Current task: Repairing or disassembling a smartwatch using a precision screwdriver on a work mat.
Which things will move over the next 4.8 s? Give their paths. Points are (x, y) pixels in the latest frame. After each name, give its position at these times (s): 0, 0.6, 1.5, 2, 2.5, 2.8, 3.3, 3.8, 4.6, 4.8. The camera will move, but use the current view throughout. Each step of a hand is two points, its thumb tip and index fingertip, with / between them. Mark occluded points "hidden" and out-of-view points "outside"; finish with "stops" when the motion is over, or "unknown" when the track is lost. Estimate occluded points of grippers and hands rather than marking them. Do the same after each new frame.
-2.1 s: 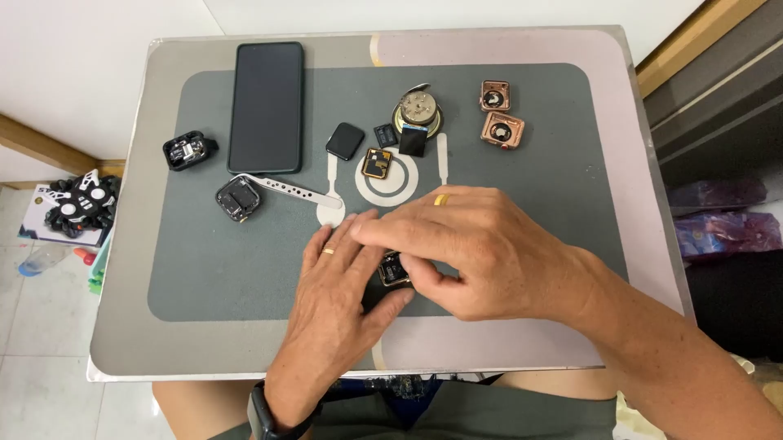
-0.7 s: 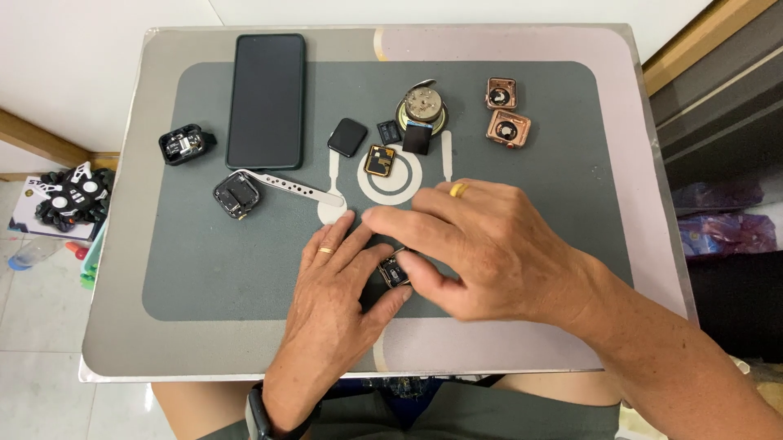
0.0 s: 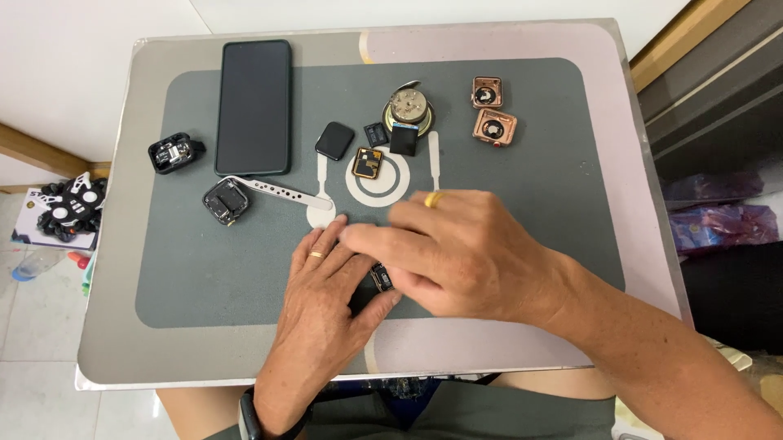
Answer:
right hand: (396, 226)/(353, 233) (395, 229)/(349, 227) (404, 226)/(350, 230) (405, 226)/(348, 225) (391, 246)/(350, 248) (408, 246)/(346, 253) (385, 239)/(356, 247) (366, 248)/(359, 222) (398, 245)/(356, 254) (393, 233)/(360, 241)

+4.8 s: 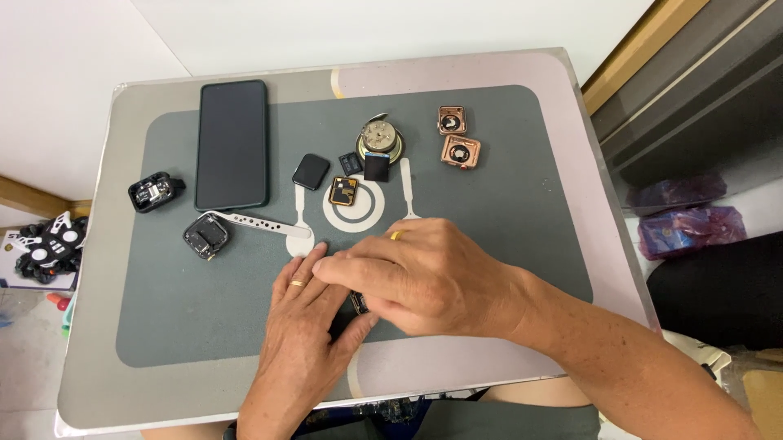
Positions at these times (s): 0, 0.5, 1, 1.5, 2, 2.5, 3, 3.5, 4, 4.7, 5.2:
right hand: (362, 259)/(329, 269) (376, 276)/(314, 284) (377, 266)/(309, 273) (378, 267)/(315, 274) (373, 264)/(313, 271) (356, 262)/(322, 263) (372, 269)/(310, 274) (359, 258)/(334, 266) (379, 255)/(322, 258) (377, 254)/(319, 255) (360, 246)/(324, 247)

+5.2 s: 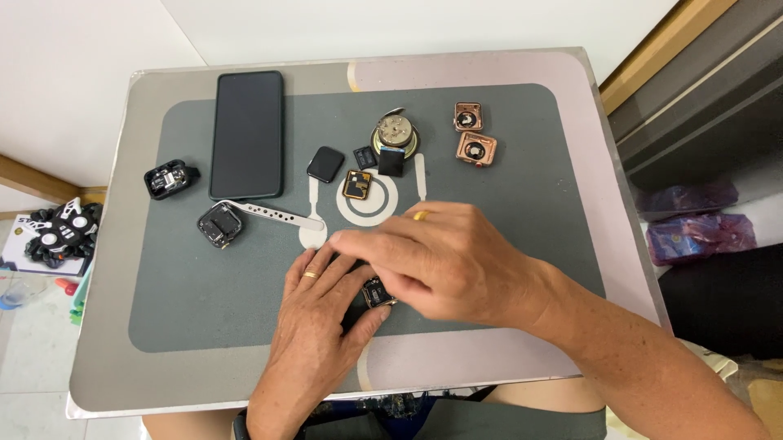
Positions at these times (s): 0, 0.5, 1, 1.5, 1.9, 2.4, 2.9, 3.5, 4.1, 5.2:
right hand: (376, 239)/(341, 238) (378, 252)/(342, 246) (398, 257)/(334, 256) (376, 256)/(349, 260) (366, 277)/(336, 272) (390, 254)/(335, 253) (390, 276)/(327, 285) (373, 257)/(331, 256) (379, 250)/(376, 265) (362, 256)/(337, 249)

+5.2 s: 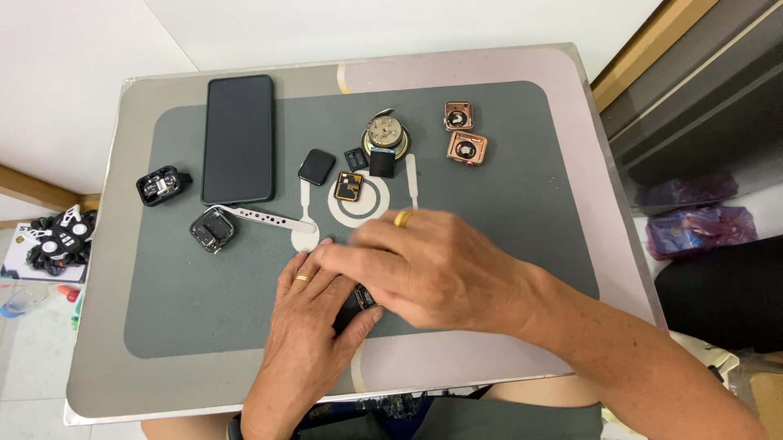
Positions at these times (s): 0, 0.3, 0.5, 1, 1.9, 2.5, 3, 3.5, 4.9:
right hand: (350, 257)/(324, 251) (361, 257)/(320, 254) (384, 272)/(317, 268) (373, 264)/(327, 272) (368, 251)/(342, 265) (375, 267)/(309, 269) (363, 266)/(320, 271) (358, 261)/(330, 268) (352, 271)/(315, 273)

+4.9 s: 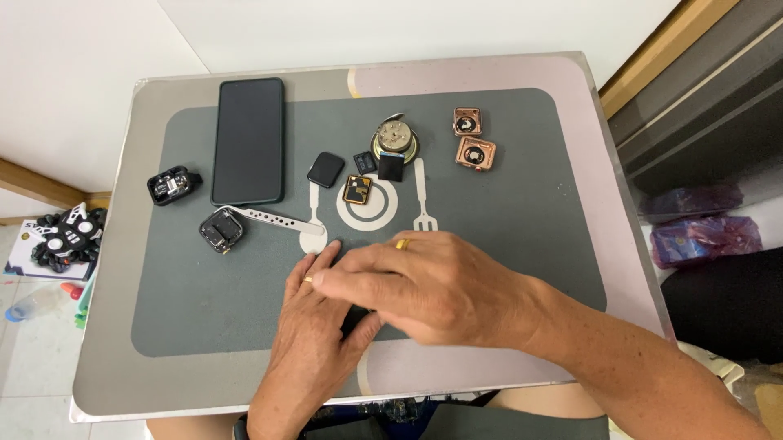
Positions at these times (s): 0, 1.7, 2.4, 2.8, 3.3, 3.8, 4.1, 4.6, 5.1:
left hand: (382, 310)/(371, 267) (451, 435)/(429, 405) (515, 356)/(466, 341) unknown
right hand: (361, 275)/(325, 277) (371, 243)/(342, 243) (392, 256)/(342, 253) (392, 261)/(347, 261) (393, 245)/(341, 236) (378, 254)/(333, 251) (377, 256)/(332, 255) (371, 262)/(332, 257) (362, 264)/(336, 252)

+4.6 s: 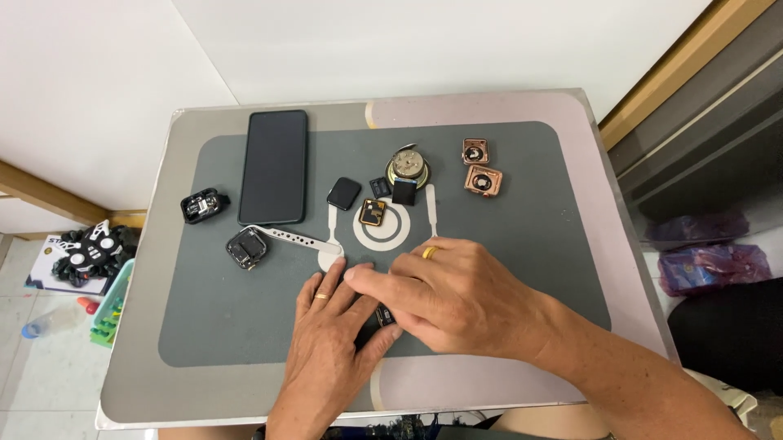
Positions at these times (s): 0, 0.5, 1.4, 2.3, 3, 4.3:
black precision screwdriver: hidden hidden (455, 160) (402, 244) (402, 260) (399, 277)
left hand: (400, 327)/(386, 284) (398, 326)/(389, 283) (399, 326)/(386, 291) (353, 295)/(331, 293) (348, 297)/(343, 288) (358, 302)/(353, 295)
right hand: (391, 280)/(356, 275) (382, 282)/(360, 270) (445, 152)/(457, 123) (405, 229)/(407, 200) (400, 248)/(401, 211) (383, 275)/(382, 241)

